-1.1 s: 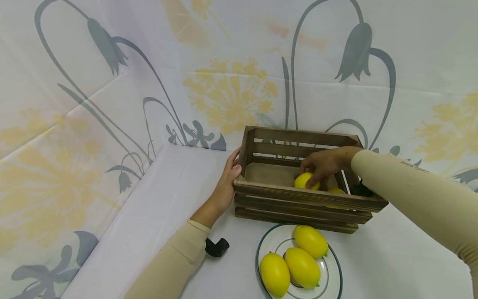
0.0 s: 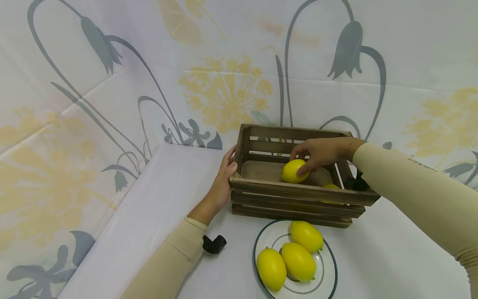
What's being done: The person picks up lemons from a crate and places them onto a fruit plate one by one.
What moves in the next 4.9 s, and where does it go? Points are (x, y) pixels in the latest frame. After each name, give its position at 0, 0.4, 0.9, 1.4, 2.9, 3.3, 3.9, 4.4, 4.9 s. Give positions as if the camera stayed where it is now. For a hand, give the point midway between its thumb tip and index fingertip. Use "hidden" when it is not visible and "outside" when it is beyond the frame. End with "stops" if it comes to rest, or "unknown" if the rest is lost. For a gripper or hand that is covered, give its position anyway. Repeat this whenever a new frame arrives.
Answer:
yellow lemon: (295, 171) (295, 163) (296, 160) (299, 159) (300, 167) (301, 170) (291, 183) (289, 188) (286, 194)
right hand: (295, 170) (295, 162) (298, 157) (302, 157) (303, 166) (305, 169) (295, 182) (293, 188) (291, 193)

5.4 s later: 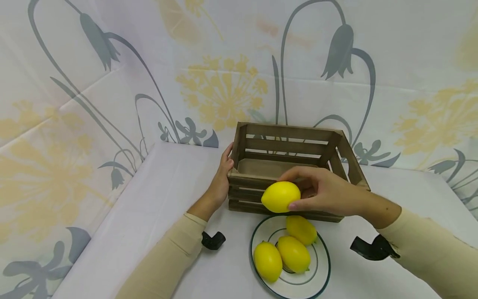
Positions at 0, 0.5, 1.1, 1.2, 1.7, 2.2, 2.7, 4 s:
yellow lemon: (281, 197) (276, 211) (270, 226) (269, 228) (270, 228) (271, 229) (270, 232) (274, 229)
right hand: (285, 195) (280, 208) (271, 223) (270, 225) (270, 226) (271, 227) (271, 228) (279, 221)

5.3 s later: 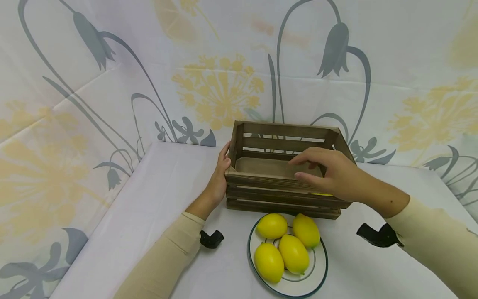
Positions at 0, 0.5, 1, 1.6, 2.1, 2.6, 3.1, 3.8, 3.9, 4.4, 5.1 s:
yellow lemon: (322, 191) (322, 191) (322, 191) (322, 191) (322, 191) (322, 191) (322, 191) (310, 188) (310, 188) (309, 188) (303, 186)
right hand: (296, 173) (299, 163) (303, 166) (303, 167) (301, 172) (303, 176) (303, 179) (304, 186) (303, 186) (303, 189) (301, 182)

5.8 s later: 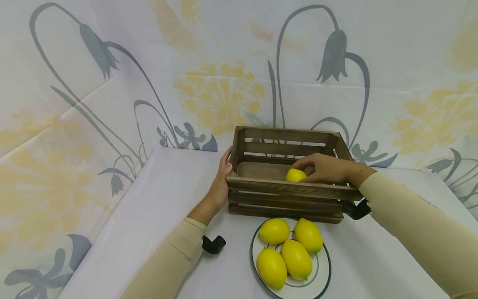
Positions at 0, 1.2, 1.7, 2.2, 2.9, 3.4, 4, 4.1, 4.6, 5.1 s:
yellow lemon: (297, 178) (306, 162) (312, 158) (317, 160) (318, 174) (314, 197) (309, 217) (309, 219) (308, 226) (309, 229)
right hand: (295, 176) (305, 159) (310, 154) (315, 157) (317, 171) (314, 192) (307, 212) (306, 214) (305, 219) (302, 224)

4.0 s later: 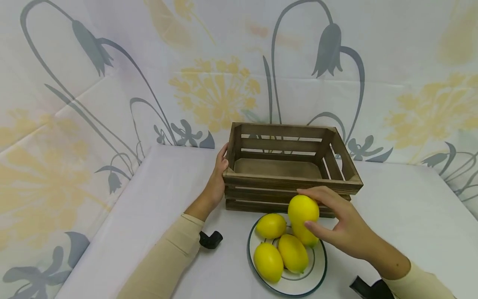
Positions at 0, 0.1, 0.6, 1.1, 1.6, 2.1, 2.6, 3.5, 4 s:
yellow lemon: (303, 211) (303, 213) (302, 219) (301, 223) (299, 225) (296, 226) (294, 226) (290, 234) (290, 243)
right hand: (302, 206) (302, 209) (301, 214) (299, 218) (296, 220) (294, 222) (292, 223) (288, 229) (288, 231)

